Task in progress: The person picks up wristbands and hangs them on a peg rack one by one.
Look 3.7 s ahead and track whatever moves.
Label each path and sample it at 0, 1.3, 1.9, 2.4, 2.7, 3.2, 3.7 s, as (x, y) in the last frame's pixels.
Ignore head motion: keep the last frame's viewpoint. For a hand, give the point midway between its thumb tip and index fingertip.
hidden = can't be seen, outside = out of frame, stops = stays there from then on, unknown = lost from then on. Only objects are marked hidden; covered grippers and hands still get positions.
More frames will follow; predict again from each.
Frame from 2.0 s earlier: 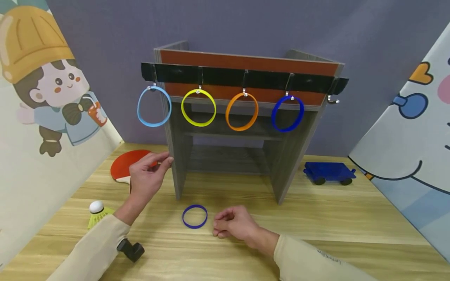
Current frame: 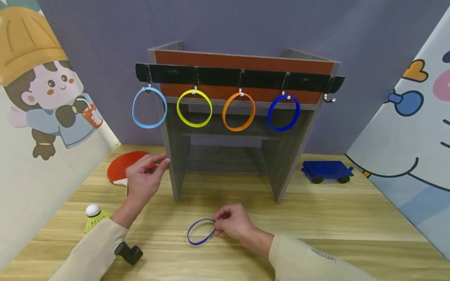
dark blue wristband: (201, 232) (246, 209) (288, 167) (319, 127) (327, 116) (331, 106) (322, 109)
right hand: (215, 226) (262, 206) (305, 170) (335, 138) (342, 128) (345, 120) (337, 121)

